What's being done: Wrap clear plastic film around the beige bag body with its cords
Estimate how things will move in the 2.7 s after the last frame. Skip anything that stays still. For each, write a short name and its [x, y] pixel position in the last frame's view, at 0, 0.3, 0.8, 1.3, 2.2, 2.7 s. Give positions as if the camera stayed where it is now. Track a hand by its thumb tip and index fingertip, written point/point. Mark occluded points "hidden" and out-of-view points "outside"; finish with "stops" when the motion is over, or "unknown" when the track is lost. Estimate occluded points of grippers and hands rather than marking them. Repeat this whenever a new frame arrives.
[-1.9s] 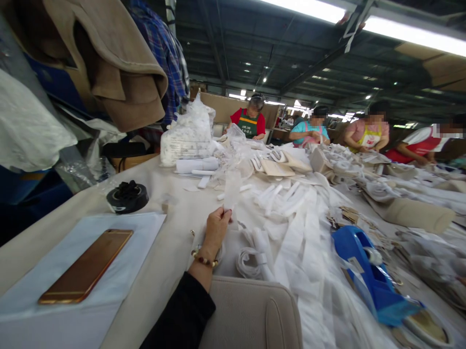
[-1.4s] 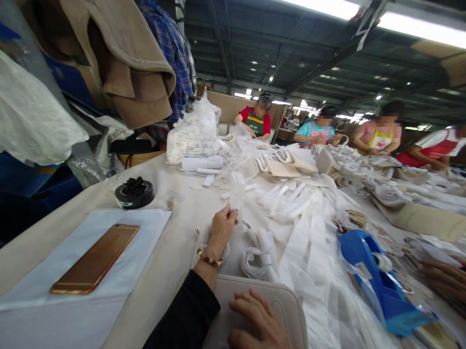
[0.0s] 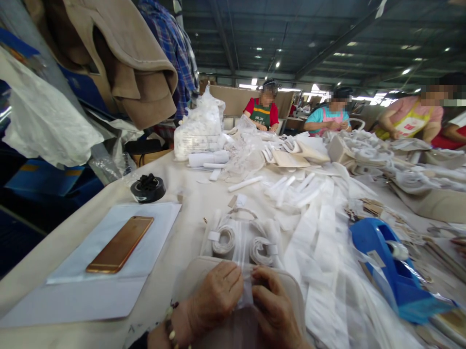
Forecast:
clear plastic film strip: [245, 283] [244, 288] [240, 308] [241, 313] [240, 312] [238, 319]
left hand: [239, 285]/[244, 289] [239, 293]/[241, 299] [232, 296]/[240, 308] [234, 299]/[240, 309] [221, 293]/[240, 278] [228, 286]/[242, 283]
right hand: [259, 297]/[252, 303] [261, 302]/[252, 289] [259, 306]/[237, 279] [260, 304]/[236, 286] [242, 297]/[237, 306] [242, 307]/[237, 318]

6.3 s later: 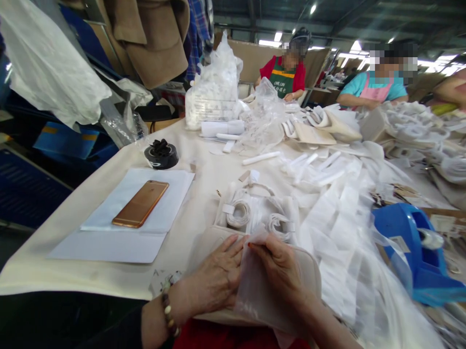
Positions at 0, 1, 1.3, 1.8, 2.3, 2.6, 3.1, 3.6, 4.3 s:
clear plastic film strip: [255, 281] [260, 276] [260, 277] [259, 276] [258, 271] [257, 270] [256, 268] [260, 265] [264, 266]
left hand: [251, 298]/[259, 261] [246, 293]/[261, 254] [244, 291]/[258, 253] [253, 295]/[262, 261] [239, 290]/[255, 275] [239, 296]/[247, 290] [237, 304]/[243, 309] [247, 274]/[250, 274] [251, 261]/[258, 245]
right hand: [255, 244]/[254, 253] [265, 256]/[269, 250] [263, 249]/[266, 248] [254, 232]/[257, 241] [252, 223]/[255, 232] [257, 224]/[255, 231] [257, 222]/[256, 231] [255, 222]/[254, 233] [264, 213]/[257, 211]

